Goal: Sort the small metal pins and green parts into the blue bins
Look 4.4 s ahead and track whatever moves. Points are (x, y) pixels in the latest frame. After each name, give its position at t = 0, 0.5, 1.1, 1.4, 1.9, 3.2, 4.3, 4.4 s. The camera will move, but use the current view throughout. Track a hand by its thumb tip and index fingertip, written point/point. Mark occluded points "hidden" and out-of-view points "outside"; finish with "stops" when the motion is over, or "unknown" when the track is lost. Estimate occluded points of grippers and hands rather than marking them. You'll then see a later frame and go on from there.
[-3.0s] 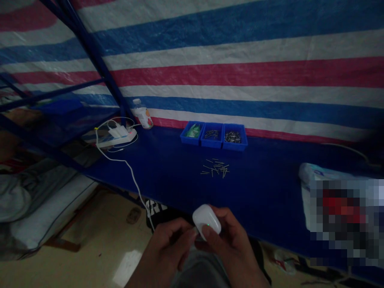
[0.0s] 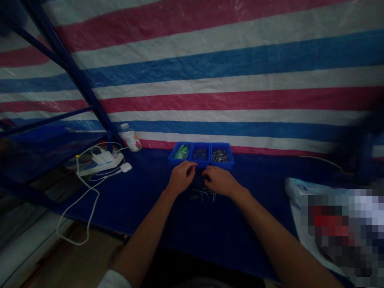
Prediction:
left hand: (194, 164)/(198, 162) (193, 169)/(195, 168) (192, 169)/(194, 168) (194, 172)/(195, 170) (196, 179)/(198, 180) (194, 173)/(193, 173) (197, 171)/(192, 170) (197, 171)/(192, 169)
right hand: (207, 176)/(202, 175) (211, 173)/(203, 169) (204, 165)/(202, 164) (207, 160)/(208, 168) (206, 165)/(203, 164) (200, 178)/(196, 175) (202, 174)/(196, 172) (202, 174)/(196, 171)

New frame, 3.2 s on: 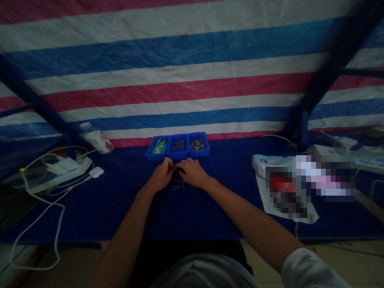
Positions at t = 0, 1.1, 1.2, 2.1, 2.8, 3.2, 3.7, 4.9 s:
right hand: (179, 171)/(175, 169) (181, 167)/(175, 166) (181, 167)/(175, 165) (183, 166)/(178, 165) (182, 168)/(177, 163) (182, 167)/(176, 163) (182, 159)/(179, 157) (179, 166)/(182, 167)

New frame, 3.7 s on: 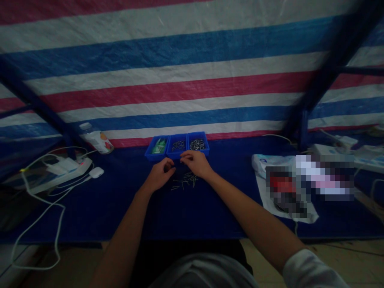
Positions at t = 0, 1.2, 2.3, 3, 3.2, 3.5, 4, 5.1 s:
left hand: (175, 168)/(174, 166) (174, 170)/(175, 172) (171, 168)/(171, 166) (177, 178)/(177, 179) (178, 177)/(176, 178) (177, 175)/(178, 177) (177, 171)/(178, 171) (177, 181)/(176, 179)
right hand: (181, 159)/(179, 157) (179, 165)/(181, 167) (182, 162)/(182, 163) (178, 175)/(180, 174) (179, 177)/(180, 176) (180, 177)/(180, 177) (181, 167)/(180, 169) (182, 155)/(182, 158)

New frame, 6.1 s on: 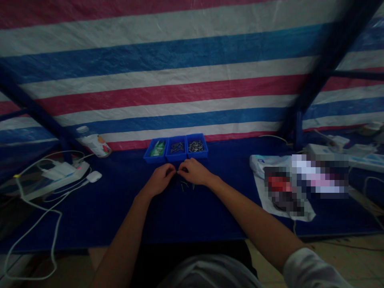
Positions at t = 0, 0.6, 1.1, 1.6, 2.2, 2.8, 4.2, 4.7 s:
left hand: (175, 170)/(176, 172) (170, 163)/(170, 163) (182, 183)/(177, 181) (178, 181)/(175, 182) (172, 180)/(175, 180) (176, 170)/(176, 171) (185, 185)/(185, 175) (179, 181)/(179, 179)
right hand: (178, 171)/(179, 173) (182, 158)/(184, 163) (180, 180)/(181, 177) (180, 178)/(180, 177) (175, 185)/(178, 182) (176, 170)/(177, 170) (194, 188)/(188, 173) (183, 182)/(182, 179)

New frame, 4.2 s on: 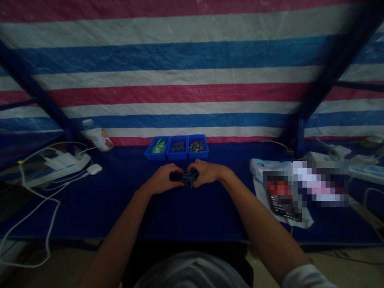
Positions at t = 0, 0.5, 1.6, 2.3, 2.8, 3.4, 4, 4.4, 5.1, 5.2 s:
pile of small metal pins: (188, 178) (180, 179) (179, 175) stops
left hand: (184, 183)/(184, 174) (178, 179)/(178, 177) (174, 175)/(174, 176) (173, 174)/(174, 175) (173, 173)/(174, 175) (173, 172)/(173, 174) (173, 164)/(173, 167) (175, 166)/(174, 170) (167, 159)/(167, 161) (168, 160)/(167, 162)
right hand: (193, 187)/(187, 172) (182, 180)/(181, 177) (182, 167)/(175, 165) (180, 164)/(176, 162) (181, 158)/(179, 158) (182, 152)/(180, 154) (177, 166)/(173, 161) (177, 169)/(169, 164) (181, 153)/(181, 160) (183, 152)/(181, 156)

